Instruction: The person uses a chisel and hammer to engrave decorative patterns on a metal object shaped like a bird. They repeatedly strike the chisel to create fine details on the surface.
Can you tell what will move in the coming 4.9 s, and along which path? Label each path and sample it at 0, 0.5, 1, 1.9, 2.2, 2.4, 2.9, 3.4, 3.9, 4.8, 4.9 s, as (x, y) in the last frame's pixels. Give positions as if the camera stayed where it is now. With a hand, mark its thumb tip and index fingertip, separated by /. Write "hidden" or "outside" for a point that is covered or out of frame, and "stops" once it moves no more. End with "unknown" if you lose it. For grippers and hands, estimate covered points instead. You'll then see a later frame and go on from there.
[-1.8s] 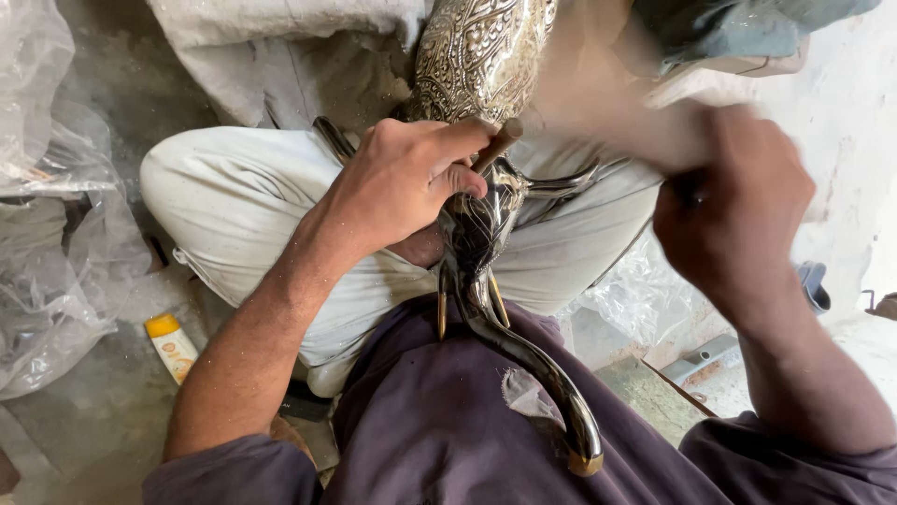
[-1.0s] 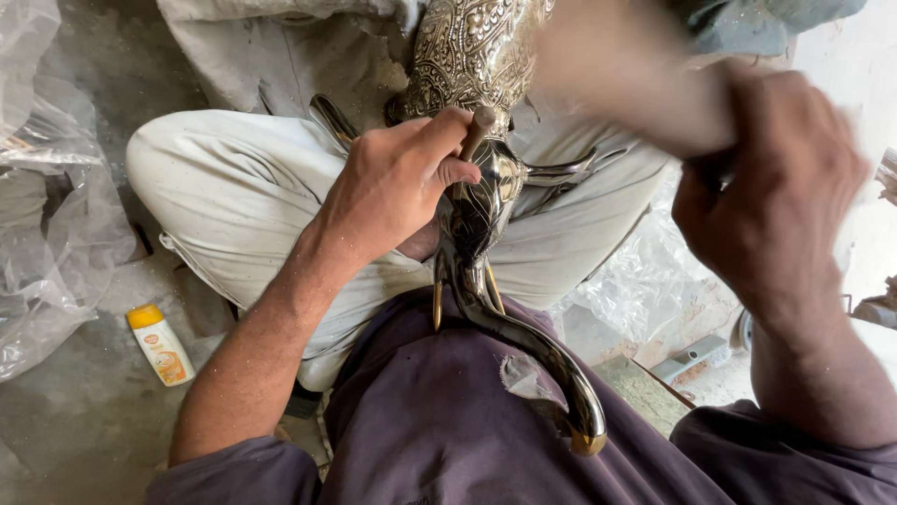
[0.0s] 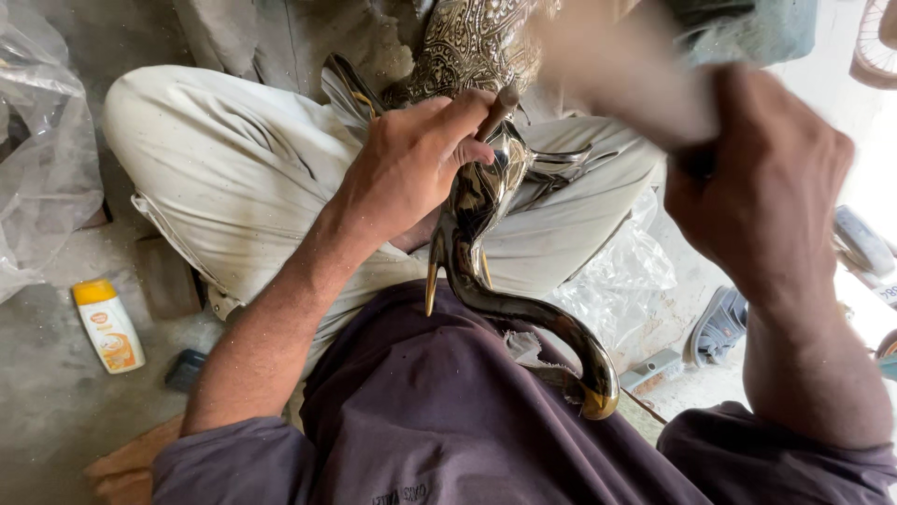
small metal chisel: (495, 115) (492, 123) (491, 122) (487, 119) (491, 133) (478, 124) (451, 142) (466, 144) (459, 146) (475, 136) (473, 157)
flat wooden mallet stick: (645, 87) (629, 95) (616, 103) (810, 91) (632, 115) (815, 101) (781, 115) (778, 119) (747, 124) (689, 110) (592, 124)
left hand: (487, 139)/(498, 107) (484, 140)/(495, 110) (481, 139)/(493, 113) (483, 143)/(489, 113) (476, 146)/(493, 120) (480, 151)/(480, 125) (475, 163)/(466, 149) (476, 162)/(477, 142) (477, 165)/(473, 153) (486, 170)/(484, 138) (486, 170)/(486, 139)
right hand: (697, 129)/(710, 118) (695, 132)/(701, 116) (715, 143)/(719, 124) (740, 124)/(737, 115) (722, 132)/(721, 118) (715, 133)/(723, 132) (718, 122)/(725, 127) (711, 121)/(718, 129) (707, 133)/(715, 128) (688, 132)/(698, 121) (690, 144)/(705, 120)

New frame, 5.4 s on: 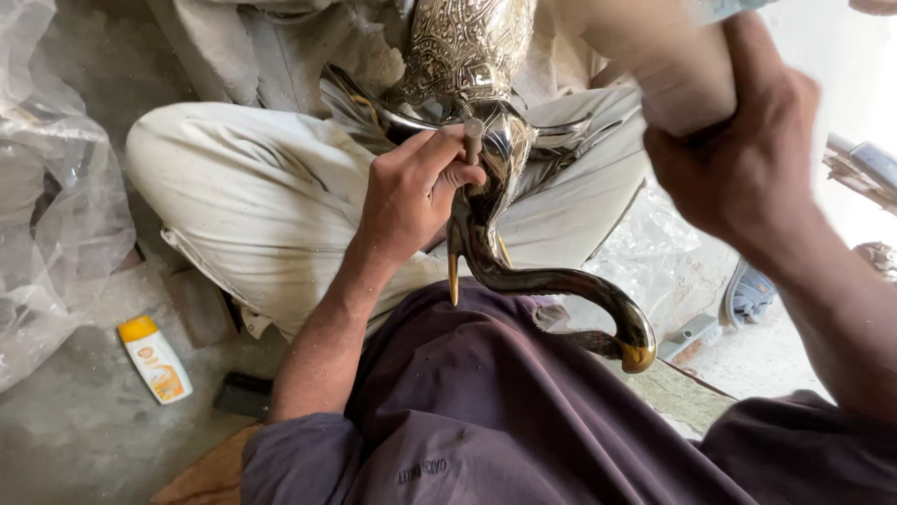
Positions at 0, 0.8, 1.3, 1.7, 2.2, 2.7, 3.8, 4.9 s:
small metal chisel: (472, 142) (464, 147) (462, 152) (458, 165) (444, 166) (440, 174) hidden (440, 193)
flat wooden mallet stick: (673, 63) (589, 89) (697, 55) (570, 105) (546, 109) (697, 77) (550, 144) (525, 130)
left hand: (483, 169)/(475, 137) (487, 173)/(472, 156) (484, 175)/(468, 163) (479, 181)/(462, 167) (471, 182)/(456, 172) (466, 187)/(454, 175) (468, 198)/(457, 185) (472, 204)/(454, 196)
right hand: (646, 97)/(653, 60) (680, 108)/(682, 66) (664, 82)/(668, 68) (670, 80)/(676, 54) (655, 86)/(661, 67) (621, 110)/(636, 80) (649, 121)/(648, 110) (641, 124)/(644, 113)

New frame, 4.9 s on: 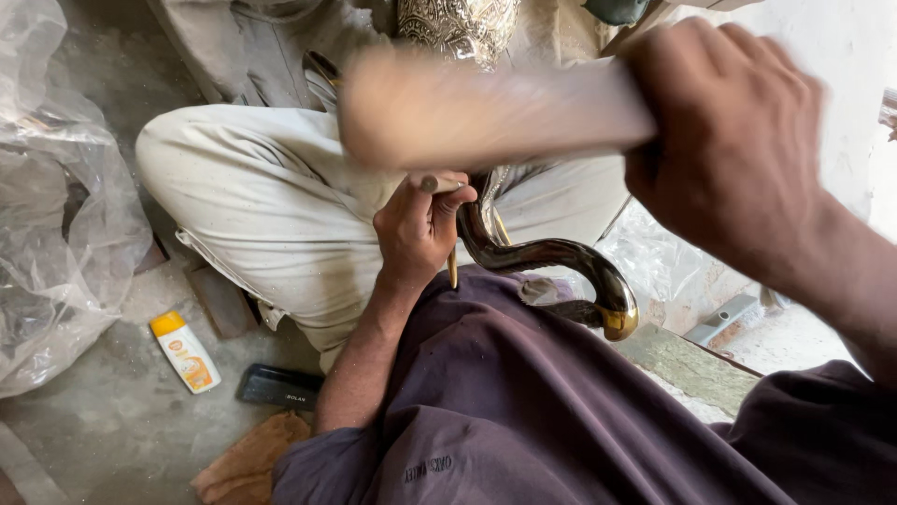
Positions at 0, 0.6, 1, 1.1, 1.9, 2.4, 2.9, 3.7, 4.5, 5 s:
small metal chisel: (440, 184) (446, 185) (451, 186) (452, 186) (454, 184) (473, 197) (330, 229) (391, 229) (513, 188) (508, 196)
flat wooden mallet stick: (519, 112) (549, 133) (557, 129) (523, 118) (529, 99) (579, 136) (752, 90) (644, 97) (685, 119) (654, 165)
left hand: (474, 192)/(455, 185) (477, 196)/(461, 184) (479, 197)/(463, 186) (478, 195)/(461, 188) (483, 199)/(466, 191) (489, 201)/(466, 205) (376, 223)/(352, 217) (424, 232)/(396, 214) (516, 203)/(517, 170) (508, 202)/(518, 178)
right hand: (641, 94)/(643, 82) (622, 91)/(628, 81) (619, 99)/(629, 79) (627, 99)/(628, 76) (617, 111)/(621, 79) (641, 113)/(644, 92) (673, 153)/(691, 146) (611, 171)/(632, 148) (709, 149)/(728, 100) (715, 128)/(706, 114)

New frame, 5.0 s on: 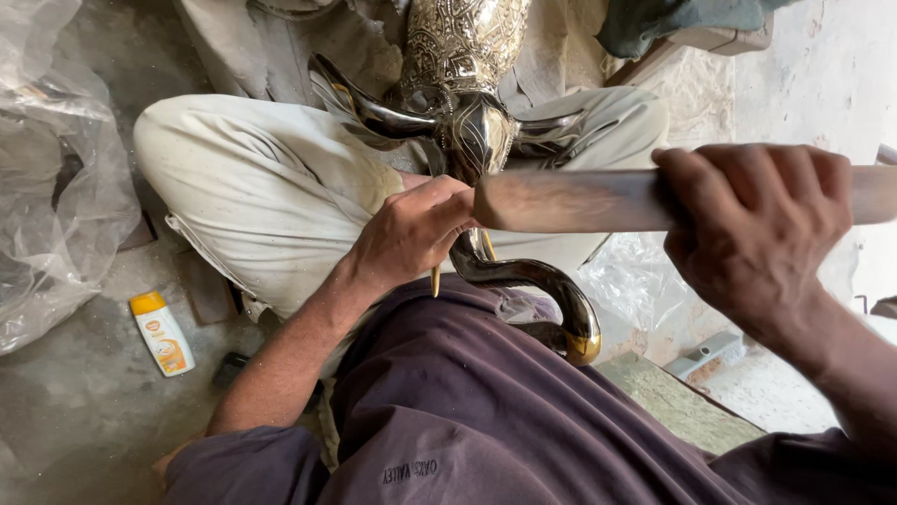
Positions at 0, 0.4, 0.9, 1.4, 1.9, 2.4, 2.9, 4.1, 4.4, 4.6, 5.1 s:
small metal chisel: (479, 215) (475, 221) (474, 220) (473, 218) (473, 217) (475, 213) (478, 209) (514, 180) (525, 179) (517, 186) (515, 187)
flat wooden mallet stick: (617, 201) (616, 206) (593, 207) (590, 203) (615, 208) (594, 206) (609, 189) (738, 168) (729, 169) (737, 178) (668, 194)
left hand: (480, 220)/(489, 199) (477, 221)/(481, 202) (478, 220)/(478, 198) (479, 219)/(479, 200) (482, 219)/(480, 199) (480, 215)/(479, 180) (489, 207)/(494, 174) (504, 185)/(509, 173) (510, 191)/(513, 172) (506, 192)/(508, 175) (498, 187)/(507, 176)
right hand: (676, 172)/(667, 158) (687, 179)/(682, 153) (667, 188)/(669, 156) (686, 199)/(681, 165) (646, 192)/(649, 164) (671, 194)/(662, 156) (709, 196)/(699, 151) (706, 181)/(708, 146) (705, 179)/(707, 149) (712, 181)/(716, 154) (717, 181)/(722, 159)

